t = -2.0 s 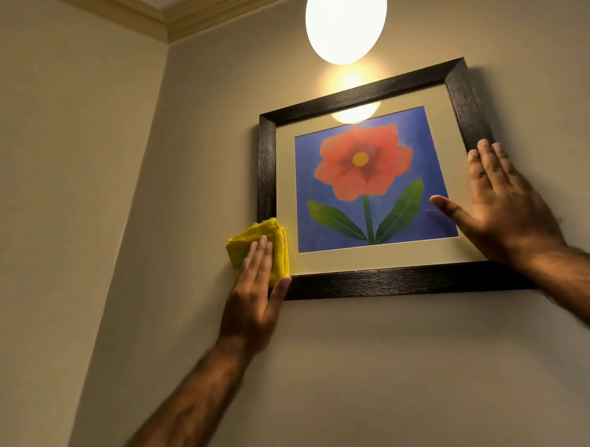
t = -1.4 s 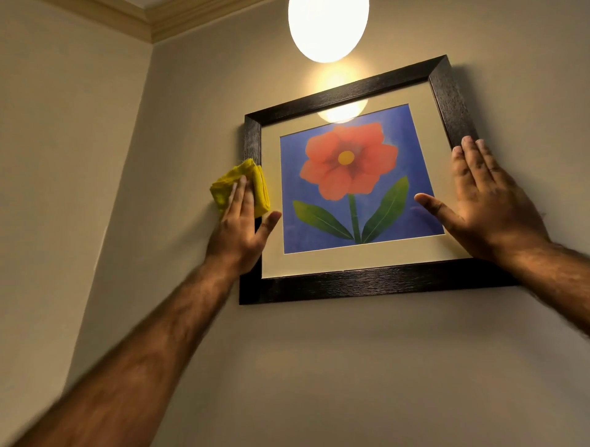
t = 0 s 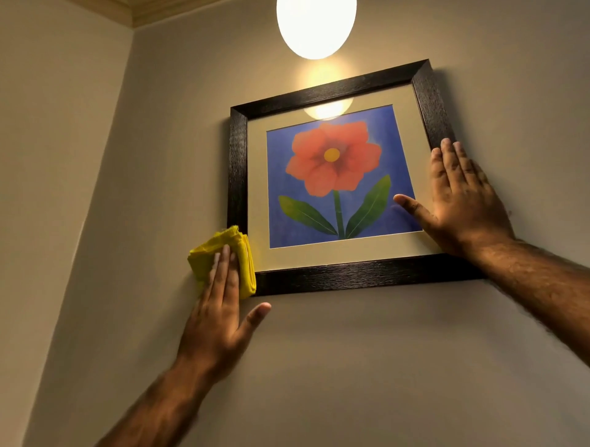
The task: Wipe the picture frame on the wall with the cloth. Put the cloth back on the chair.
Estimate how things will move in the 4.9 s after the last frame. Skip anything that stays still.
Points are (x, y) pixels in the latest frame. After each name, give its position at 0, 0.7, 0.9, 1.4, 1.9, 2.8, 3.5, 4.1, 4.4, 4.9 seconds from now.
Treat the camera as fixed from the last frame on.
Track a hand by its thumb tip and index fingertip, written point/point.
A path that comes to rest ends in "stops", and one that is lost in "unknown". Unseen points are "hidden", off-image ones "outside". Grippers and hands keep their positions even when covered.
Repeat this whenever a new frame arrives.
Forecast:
folded yellow cloth: (224, 261) (227, 152) (227, 185) (223, 232) (225, 179) (228, 223) (192, 250) outside hidden hidden
left hand: (264, 301)/(233, 252) (267, 173)/(233, 147) (267, 216)/(232, 183) (266, 265)/(231, 222) (267, 208)/(231, 177) (227, 219)/(222, 214) (179, 244)/(176, 239) outside unknown
right hand: (401, 196)/(444, 148) (402, 196)/(444, 147) (401, 197)/(445, 148) (401, 197)/(444, 150) (402, 196)/(445, 147) (402, 196)/(444, 148) (215, 265)/(239, 217) outside unknown

